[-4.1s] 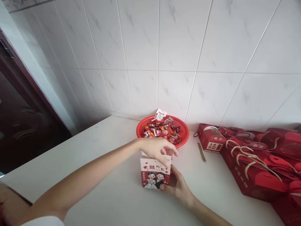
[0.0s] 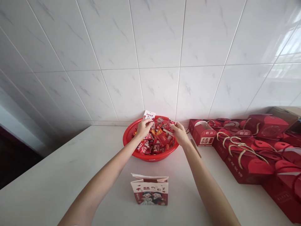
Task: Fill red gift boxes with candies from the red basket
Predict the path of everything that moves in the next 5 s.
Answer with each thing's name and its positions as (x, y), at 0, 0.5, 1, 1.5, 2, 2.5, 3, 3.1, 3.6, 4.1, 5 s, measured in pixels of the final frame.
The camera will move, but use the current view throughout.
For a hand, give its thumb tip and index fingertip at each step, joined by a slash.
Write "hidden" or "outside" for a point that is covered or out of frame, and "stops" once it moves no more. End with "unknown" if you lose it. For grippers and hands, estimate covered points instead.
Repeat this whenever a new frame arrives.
left hand: (151, 123)/(155, 122) (159, 149)/(165, 138) (157, 131)/(159, 133) (158, 128)/(159, 124) (165, 128)/(164, 123) (170, 133)/(169, 127) (167, 140)/(169, 138) (165, 148)/(168, 149) (155, 152)/(164, 141) (157, 150)/(162, 148) (162, 128)/(159, 130)

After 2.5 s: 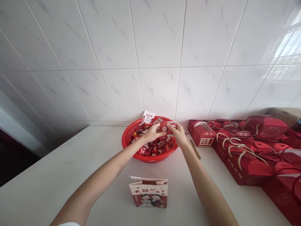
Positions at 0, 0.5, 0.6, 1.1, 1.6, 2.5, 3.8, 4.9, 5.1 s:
red and cream gift box with cartoon wedding couple: (149, 194) (149, 194) (149, 194) (149, 194) (149, 194) (149, 194) (149, 194) (158, 184) (152, 173)
bunch of red wrapped candies: (167, 127) (170, 130) (171, 130) (173, 129) (173, 129) (172, 129) (161, 143) (164, 151) (167, 147)
left hand: (169, 134)/(168, 127) (167, 141)/(169, 139) (164, 149)/(167, 150) (154, 152)/(163, 142) (156, 151)/(161, 149) (162, 129)/(159, 131) (149, 145)/(152, 128) (152, 162)/(153, 165) (148, 162)/(151, 161)
right hand: (167, 123)/(167, 124) (165, 126)/(168, 125) (167, 125)/(170, 125) (169, 124)/(171, 124) (170, 124)/(170, 124) (169, 124)/(171, 124) (155, 144)/(158, 137) (161, 150)/(161, 144) (163, 144)/(165, 141)

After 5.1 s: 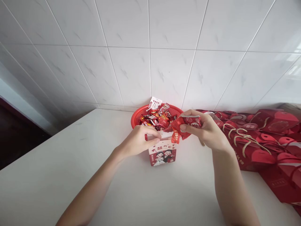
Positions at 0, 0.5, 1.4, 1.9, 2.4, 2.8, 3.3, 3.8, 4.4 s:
red and cream gift box with cartoon wedding couple: (163, 152) (160, 151) (160, 152) (160, 153) (160, 153) (160, 154) (160, 154) (162, 153) (166, 144)
bunch of red wrapped candies: (182, 127) (169, 132) (165, 138) (168, 131) (164, 133) (165, 137) hidden hidden hidden
left hand: (161, 141)/(162, 141) (160, 149)/(158, 142) (159, 149)/(163, 139) (158, 150)/(163, 136) (160, 149)/(162, 143) (160, 151)/(166, 137) (160, 152)/(167, 135) (158, 150)/(166, 138) (156, 127)/(157, 123)
right hand: (179, 125)/(180, 122) (168, 130)/(166, 127) (165, 139)/(162, 139) (161, 132)/(162, 131) (155, 132)/(159, 136) (154, 142)/(157, 142) (161, 143)/(161, 148) (169, 137)/(167, 131) (173, 131)/(170, 131)

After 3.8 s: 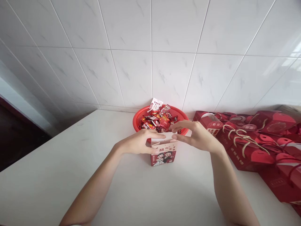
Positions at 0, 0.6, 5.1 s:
red and cream gift box with cartoon wedding couple: (163, 153) (169, 144) outside
left hand: (160, 150)/(168, 138) (159, 127)/(159, 123) (161, 131)/(161, 130)
right hand: (171, 136)/(169, 131) (175, 131)/(171, 131) unknown

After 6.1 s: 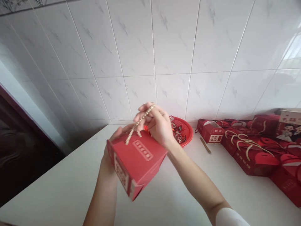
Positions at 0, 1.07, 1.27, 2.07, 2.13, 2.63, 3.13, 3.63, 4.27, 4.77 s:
red gift box with rope handles: (136, 160) (170, 161) (175, 168) (177, 180) (177, 179) (176, 174) (175, 173) stops
left hand: (124, 128)/(137, 129) (171, 142)/(174, 137) (174, 147)/(176, 150) (163, 185)/(173, 150) (163, 183)/(173, 150) (162, 174)/(170, 152) (167, 178)/(171, 151) (167, 178)/(171, 151) (161, 131)/(160, 127) (162, 136)/(165, 128)
right hand: (148, 102)/(141, 112) (188, 145)/(187, 148) (177, 159)/(187, 154) (190, 160)/(191, 155) (190, 160)/(191, 156) (189, 159)/(189, 154) (187, 159)/(185, 150) (195, 177)/(185, 151) (180, 131)/(181, 134) (175, 127)/(176, 129)

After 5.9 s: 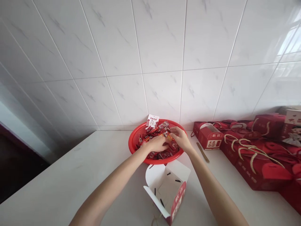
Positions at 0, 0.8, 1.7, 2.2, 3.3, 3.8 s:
bunch of red and silver wrapped candies: (169, 135) (175, 130) (178, 129) (174, 131) (176, 129) (177, 130)
right hand: (171, 134)/(169, 131) (174, 127)/(175, 127) (178, 124)/(179, 128) (175, 126)/(175, 128) (175, 126)/(176, 126) (176, 126)/(178, 126)

